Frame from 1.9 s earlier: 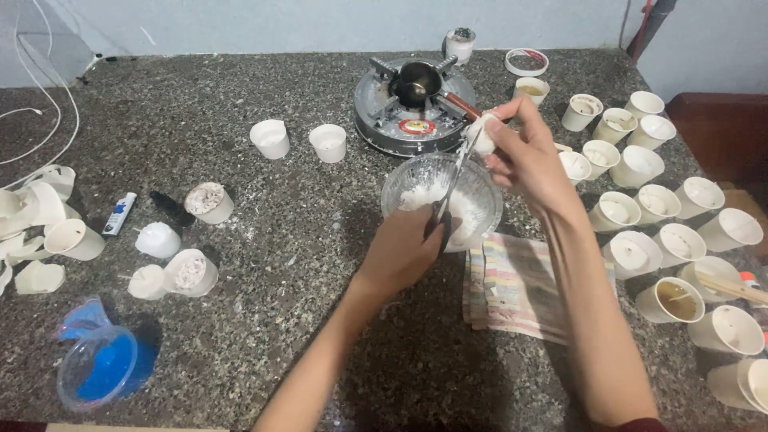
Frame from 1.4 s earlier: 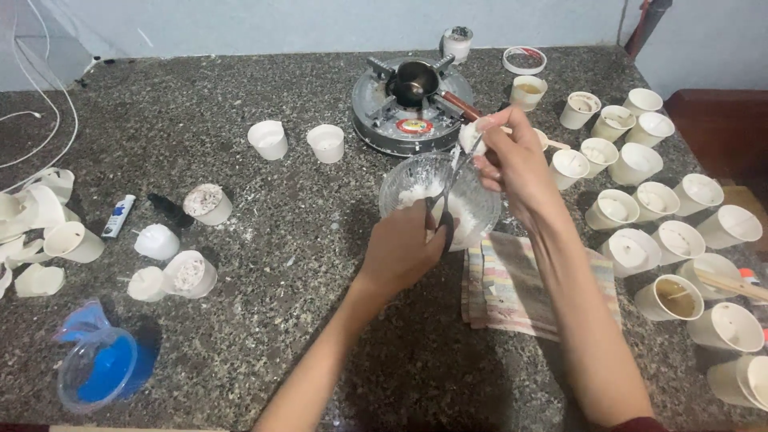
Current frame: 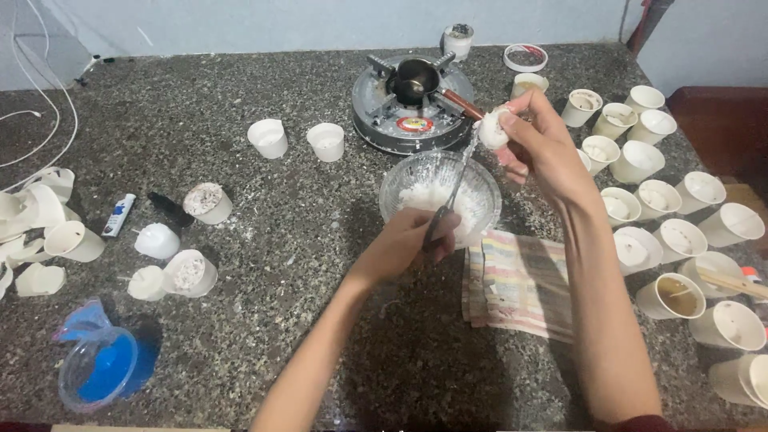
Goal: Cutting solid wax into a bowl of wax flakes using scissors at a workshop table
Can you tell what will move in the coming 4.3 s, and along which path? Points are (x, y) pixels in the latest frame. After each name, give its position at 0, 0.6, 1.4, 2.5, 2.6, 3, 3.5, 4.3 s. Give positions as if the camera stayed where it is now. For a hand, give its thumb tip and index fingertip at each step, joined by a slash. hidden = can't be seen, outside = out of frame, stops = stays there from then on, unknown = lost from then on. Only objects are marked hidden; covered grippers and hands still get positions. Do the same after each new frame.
black-handled metal scissors: (454, 192) (438, 183) (441, 183) (443, 181) (440, 182) (439, 197) (434, 194) (438, 202)
white solid wax piece: (493, 130) (459, 147) (469, 137) (468, 137) (465, 138) (469, 145) (460, 155) (468, 155)
left hand: (459, 212)/(452, 251) (440, 207)/(438, 227) (451, 201)/(447, 232) (446, 215)/(434, 228) (439, 217)/(427, 224) (437, 230)/(435, 251) (428, 229)/(421, 235) (441, 233)/(432, 261)
right hand: (502, 115)/(503, 109) (465, 141)/(463, 133) (471, 135)/(479, 119) (474, 131)/(466, 135) (472, 133)/(466, 124) (474, 139)/(473, 136) (465, 151)/(464, 151) (471, 147)/(470, 144)

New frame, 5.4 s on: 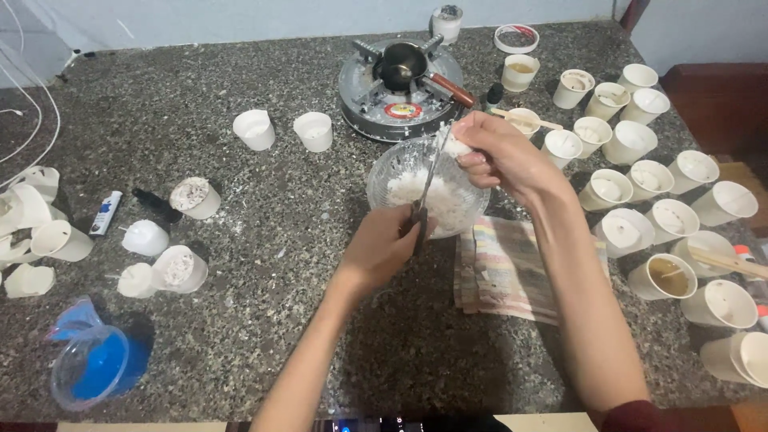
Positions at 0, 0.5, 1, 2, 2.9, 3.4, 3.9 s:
left hand: (426, 216)/(424, 244) (431, 208)/(422, 242) (425, 212)/(428, 235) (442, 215)/(437, 249) (431, 211)/(428, 243) (425, 221)/(399, 234) (427, 222)/(415, 246)
right hand: (456, 135)/(457, 135) (452, 136)/(449, 129) (451, 127)/(452, 126) (458, 118)/(456, 121) (448, 135)/(455, 143) (455, 138)/(455, 134) (457, 124)/(460, 124)

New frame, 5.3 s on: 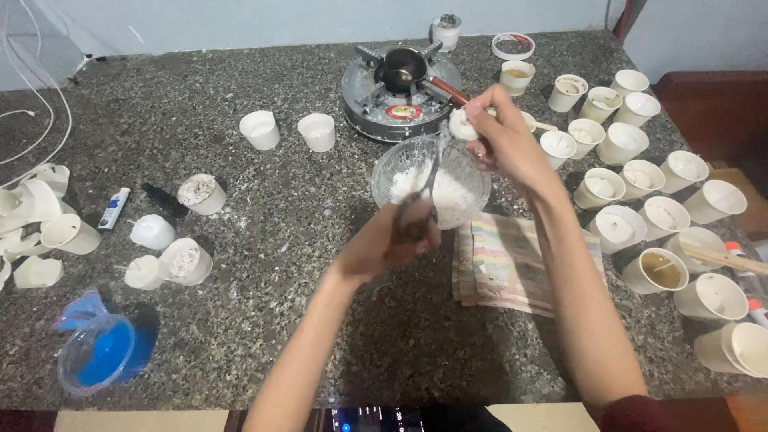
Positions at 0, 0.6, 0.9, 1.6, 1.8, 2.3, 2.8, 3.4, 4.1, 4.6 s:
black-handled metal scissors: (430, 182) (422, 181) (416, 182) (431, 192) (417, 184) (427, 188) (419, 188) (368, 230) (327, 252) (348, 217)
white solid wax piece: (463, 125) (483, 143) (487, 154) (488, 163) (484, 163) (503, 192) (502, 200) stops
left hand: (434, 212)/(436, 248) (412, 175)/(438, 210) (402, 180)/(447, 218) (428, 198)/(447, 234) (416, 183)/(445, 224) (438, 208)/(438, 240) (417, 195)/(445, 234) (341, 234)/(361, 269) (297, 256)/(308, 295) (349, 251)/(324, 233)
right hand: (470, 107)/(468, 110) (480, 158)/(485, 138) (478, 170)/(489, 143) (474, 183)/(492, 143) (474, 183)/(486, 149) (487, 207)/(504, 185) (484, 168)/(492, 156) (452, 170)/(464, 133) stops

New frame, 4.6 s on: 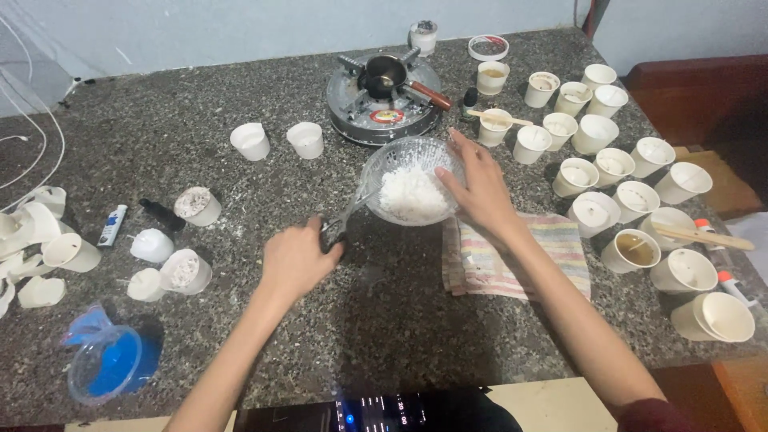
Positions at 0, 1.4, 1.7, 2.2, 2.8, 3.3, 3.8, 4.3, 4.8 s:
black-handled metal scissors: (342, 218) (423, 200) (417, 195) (427, 202) (409, 181) (422, 181) (443, 186) (438, 188) (412, 175)
left hand: (344, 251)/(320, 235) (430, 225)/(424, 243) (430, 222)/(419, 241) (434, 223)/(432, 249) (418, 200)/(418, 225) (429, 218)/(422, 225) (445, 217)/(436, 230) (437, 222)/(439, 232) (421, 200)/(416, 221)
right hand: (436, 171)/(450, 133) (543, 132)/(457, 137) (554, 140)/(477, 122) (465, 152)/(458, 126) (538, 165)/(506, 110) (554, 137)/(462, 150) (560, 137)/(441, 150) (549, 154)/(438, 154) (443, 207)/(445, 146)

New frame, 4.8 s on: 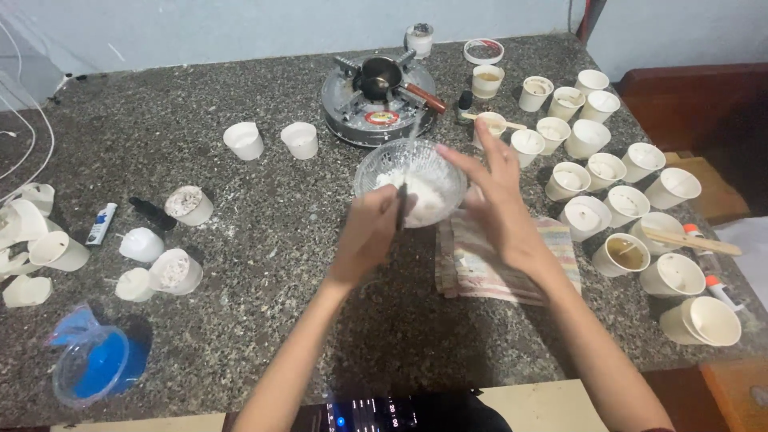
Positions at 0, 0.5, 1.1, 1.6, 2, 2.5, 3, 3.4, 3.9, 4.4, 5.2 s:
black-handled metal scissors: (404, 176) (417, 177) (406, 189) (410, 193) (399, 193) (407, 205) (369, 214) (380, 216) (342, 213) (348, 203) (344, 206)
left hand: (414, 202)/(408, 223) (424, 217)/(409, 222) (404, 218)/(403, 239) (412, 228)/(405, 235) (405, 213)/(397, 234) (413, 230)/(403, 249) (358, 247)/(355, 256) (376, 227)/(392, 256) (308, 215)/(363, 238) (314, 206)/(368, 222) (311, 208)/(362, 227)
right hand: (434, 209)/(437, 148) (540, 147)/(442, 153) (429, 254)/(417, 197) (435, 243)/(456, 256) (450, 248)/(478, 258) (432, 261)/(474, 260) (514, 263)/(509, 212) (516, 284)/(506, 256) (562, 250)/(537, 225) (496, 227)/(483, 220) (460, 193)/(463, 200)

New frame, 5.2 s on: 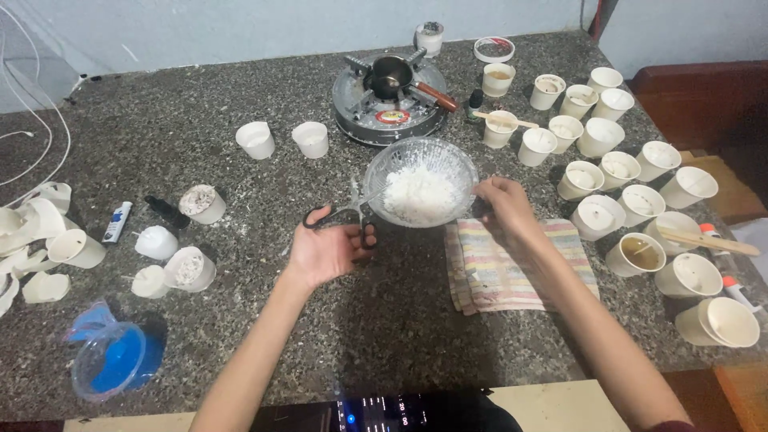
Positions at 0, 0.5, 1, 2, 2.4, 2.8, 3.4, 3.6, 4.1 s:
black-handled metal scissors: (355, 205) (325, 224) (352, 226) (342, 194) (321, 201) (318, 210) (312, 252) stops
left hand: (323, 207)/(373, 226) (294, 230)/(345, 255) (349, 262)/(327, 242) (343, 230)/(309, 203) (326, 236)/(290, 212) (310, 234)/(291, 231) (367, 277)/(362, 274) (467, 294)/(462, 279) (467, 298)/(473, 278)
right hand: (471, 193)/(474, 199) (473, 192)/(476, 197) (494, 198)/(496, 203) (478, 195)/(478, 202) (481, 192)/(480, 199) (491, 200)/(483, 209) (510, 276)/(528, 255) (504, 265)/(531, 255) (531, 295)/(530, 260)

